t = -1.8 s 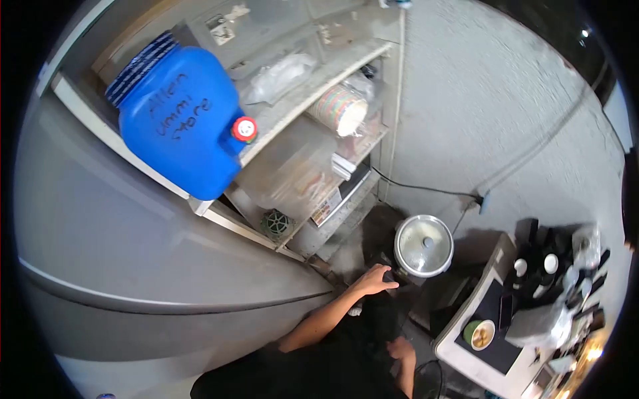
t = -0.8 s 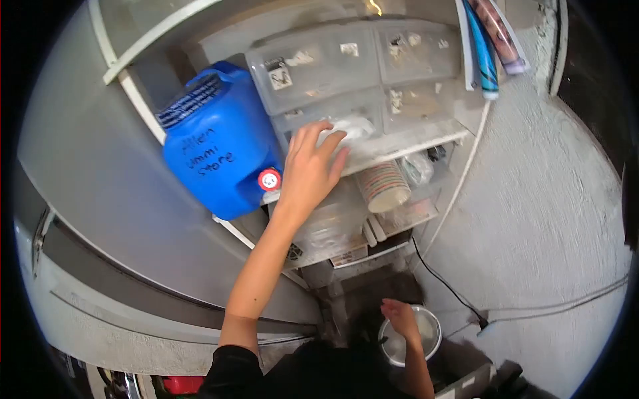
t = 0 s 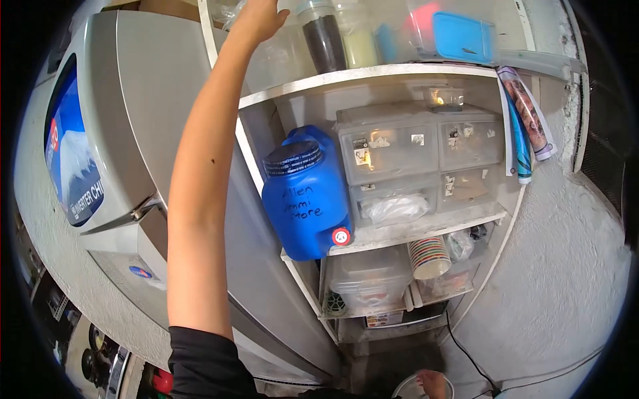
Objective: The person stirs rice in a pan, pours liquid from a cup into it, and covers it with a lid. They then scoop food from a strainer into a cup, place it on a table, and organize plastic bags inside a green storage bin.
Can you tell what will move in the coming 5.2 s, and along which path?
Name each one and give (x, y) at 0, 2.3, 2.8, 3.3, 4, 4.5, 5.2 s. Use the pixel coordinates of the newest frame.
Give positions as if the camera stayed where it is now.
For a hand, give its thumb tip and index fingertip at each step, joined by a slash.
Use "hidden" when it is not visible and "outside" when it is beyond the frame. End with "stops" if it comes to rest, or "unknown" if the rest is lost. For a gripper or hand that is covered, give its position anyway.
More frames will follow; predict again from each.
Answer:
clear round plastic lid: hidden hidden hidden hidden (479, 348) (356, 398) outside

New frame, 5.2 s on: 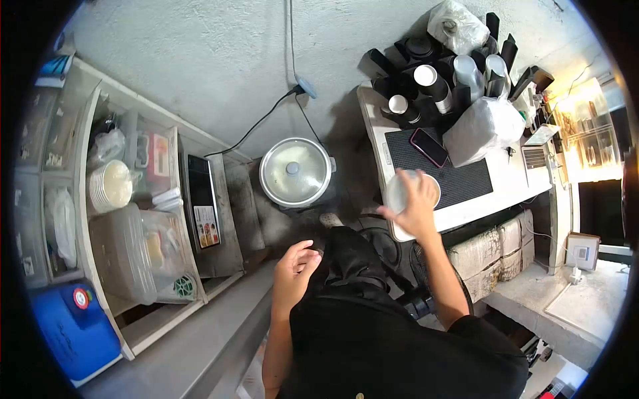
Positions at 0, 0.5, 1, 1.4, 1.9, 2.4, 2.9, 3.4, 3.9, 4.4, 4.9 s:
clear round plastic lid: (411, 192) (418, 185) (417, 189) (419, 186) (424, 188) stops
left hand: (318, 258)/(312, 243) (306, 238)/(300, 229) (295, 314)/(288, 302) (300, 353)/(294, 343) (304, 349)/(299, 337) (256, 287)/(252, 274) (188, 251)/(189, 248) (196, 245)/(197, 242) (211, 255)/(206, 252) (215, 257)/(211, 255) (209, 254)/(205, 252)
right hand: (382, 213)/(400, 174) (403, 190)/(424, 169) (405, 193)/(423, 172) (407, 187)/(430, 172) (403, 183)/(429, 167) (135, 149)/(136, 142) (110, 132)/(107, 131) (113, 141)/(109, 132) (106, 142)/(106, 135) (106, 146)/(109, 143) (108, 142)/(105, 139)

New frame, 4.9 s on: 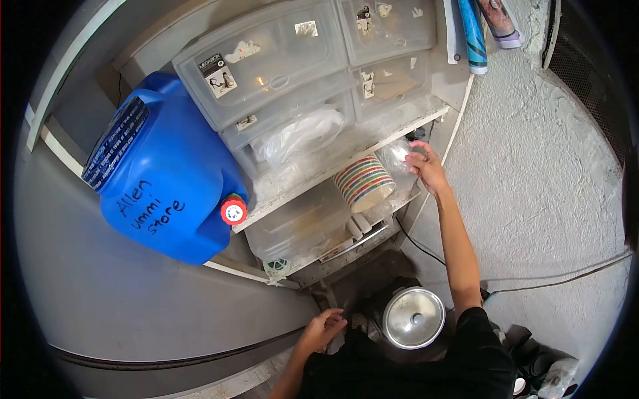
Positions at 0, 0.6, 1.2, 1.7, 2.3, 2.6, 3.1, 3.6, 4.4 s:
white plastic spoon: hidden hidden hidden (464, 210) (377, 359) outside outside outside outside
left hand: (345, 324)/(341, 312) (345, 326)/(341, 315) (342, 326)/(339, 316) (342, 331)/(339, 319) (357, 385)/(357, 381) outside (321, 387)/(323, 382) (284, 398)/(287, 393) outside
right hand: (407, 157)/(406, 147) (396, 167)/(398, 156) (405, 146)/(407, 148) (482, 195)/(476, 192) (363, 374)/(375, 362) outside outside outside outside

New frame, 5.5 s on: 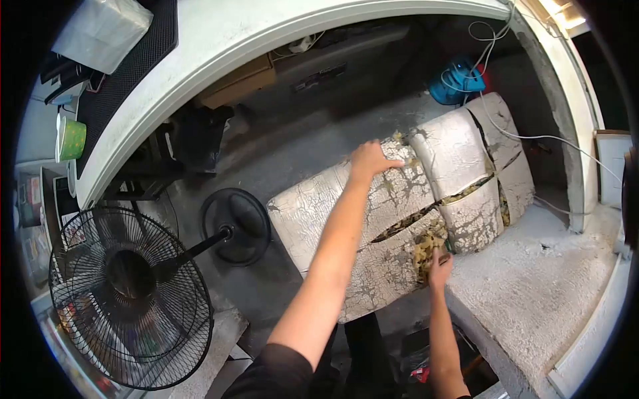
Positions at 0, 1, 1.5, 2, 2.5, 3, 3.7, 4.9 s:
cracked white cushioned bin lid: (357, 234) (297, 324) (277, 318) (285, 316) (274, 304) (276, 296) (266, 295) (270, 300)
crumpled white plastic bag: hidden (326, 228) (326, 228) (326, 228) (319, 209) (398, 251) (315, 208) (316, 219)
left hand: (402, 167)/(374, 144) (270, 233)/(242, 193) (218, 253)/(206, 221) (228, 246)/(217, 217) (221, 250)/(207, 213) (232, 247)/(214, 205) (214, 253)/(198, 213) (206, 253)/(187, 216)
right hand: (434, 249)/(449, 252) outside/(383, 386) (412, 247)/(424, 230) (411, 238)/(419, 228) (322, 233)/(322, 227) (431, 270)/(435, 250) (320, 234)/(319, 213) (369, 285)/(372, 279)

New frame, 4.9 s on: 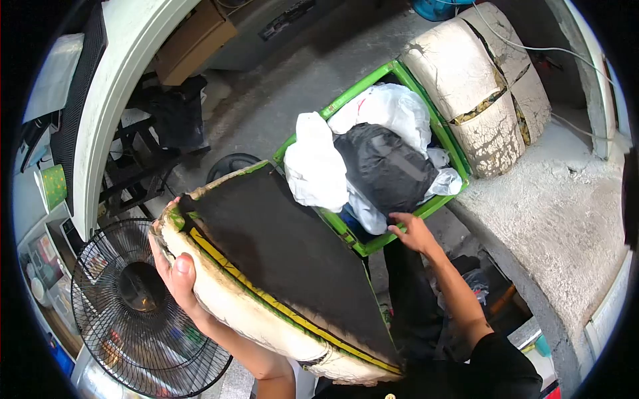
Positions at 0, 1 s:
cracked white cushioned bin lid: (280, 274) (298, 242)
left hand: (183, 250)/(164, 211) (208, 227)/(179, 191)
right hand: (391, 227)/(394, 219) (352, 121)/(362, 115)

